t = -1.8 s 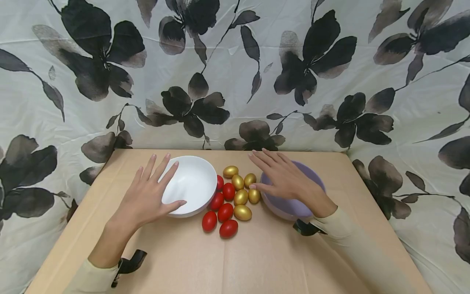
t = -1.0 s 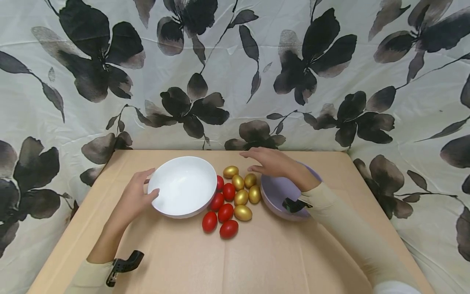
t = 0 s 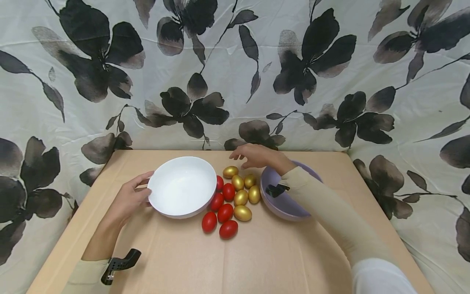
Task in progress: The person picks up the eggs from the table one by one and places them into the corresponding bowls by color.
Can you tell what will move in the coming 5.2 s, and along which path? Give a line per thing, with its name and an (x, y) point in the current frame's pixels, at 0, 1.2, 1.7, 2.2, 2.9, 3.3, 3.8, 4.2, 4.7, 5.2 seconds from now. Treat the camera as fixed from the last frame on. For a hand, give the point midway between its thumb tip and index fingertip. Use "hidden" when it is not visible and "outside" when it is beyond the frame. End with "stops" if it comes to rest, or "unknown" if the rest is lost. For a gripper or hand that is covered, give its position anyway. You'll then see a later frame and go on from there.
gold egg: (231, 172) (229, 172) (230, 171) (232, 166) (232, 165) (229, 168) (220, 174) (214, 178) (206, 182) (199, 187)
right hand: (235, 165) (226, 172) (227, 172) (231, 166) (230, 166) (227, 170) (218, 176) (211, 180) (203, 185) (197, 190)

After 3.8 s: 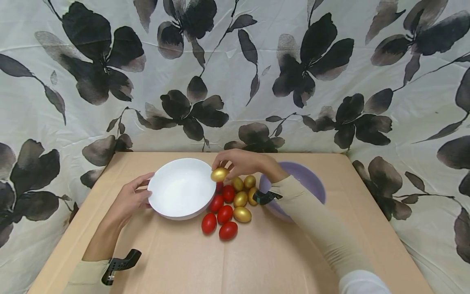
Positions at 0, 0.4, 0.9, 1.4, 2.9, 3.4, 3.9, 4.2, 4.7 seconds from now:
gold egg: (220, 175) (213, 178) (206, 182) (199, 187) (191, 195) stops
right hand: (218, 177) (211, 181) (203, 186) (197, 191) (197, 190) (207, 179) (225, 177) (234, 176) (245, 179)

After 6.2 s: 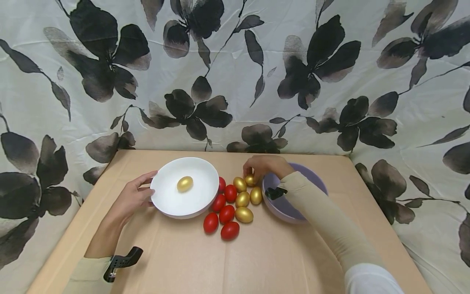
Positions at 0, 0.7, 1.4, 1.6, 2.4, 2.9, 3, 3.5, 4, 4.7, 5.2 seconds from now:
gold egg: (250, 180) (250, 177) (247, 170) (245, 169) (235, 166) (227, 166) (225, 167) (219, 171) (213, 177) (208, 185) (207, 190)
right hand: (250, 182) (249, 176) (245, 172) (242, 171) (230, 167) (222, 170) (220, 171) (215, 174) (208, 180) (203, 189) (201, 196)

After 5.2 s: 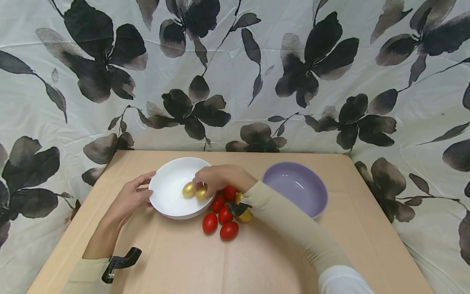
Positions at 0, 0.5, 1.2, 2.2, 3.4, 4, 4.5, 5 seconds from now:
gold egg: (202, 192) (186, 196) stops
right hand: (200, 196) (201, 193) (218, 175) (236, 180) (239, 183) (238, 185) (236, 183) (235, 178)

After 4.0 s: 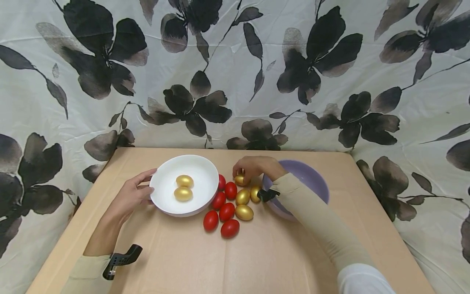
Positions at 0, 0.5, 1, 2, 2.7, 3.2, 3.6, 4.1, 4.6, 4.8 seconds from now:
gold egg: (241, 180) (239, 177) (239, 173) (234, 168) (226, 166) (220, 168) (216, 171) (211, 174) (207, 178) (206, 180)
right hand: (239, 183) (237, 180) (236, 176) (230, 172) (222, 169) (217, 172) (211, 175) (207, 179) (203, 181) (202, 183)

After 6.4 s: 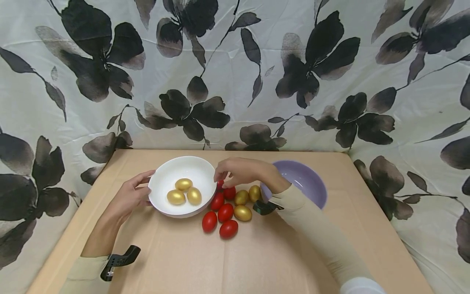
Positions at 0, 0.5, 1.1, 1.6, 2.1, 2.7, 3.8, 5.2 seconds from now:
gold egg: (243, 213) (243, 213) (243, 213) (243, 213) (243, 213) (242, 215) (245, 217) (238, 198)
right hand: (218, 186) (226, 191) (235, 199) (238, 205) (239, 212) (239, 217) (243, 222) (234, 202)

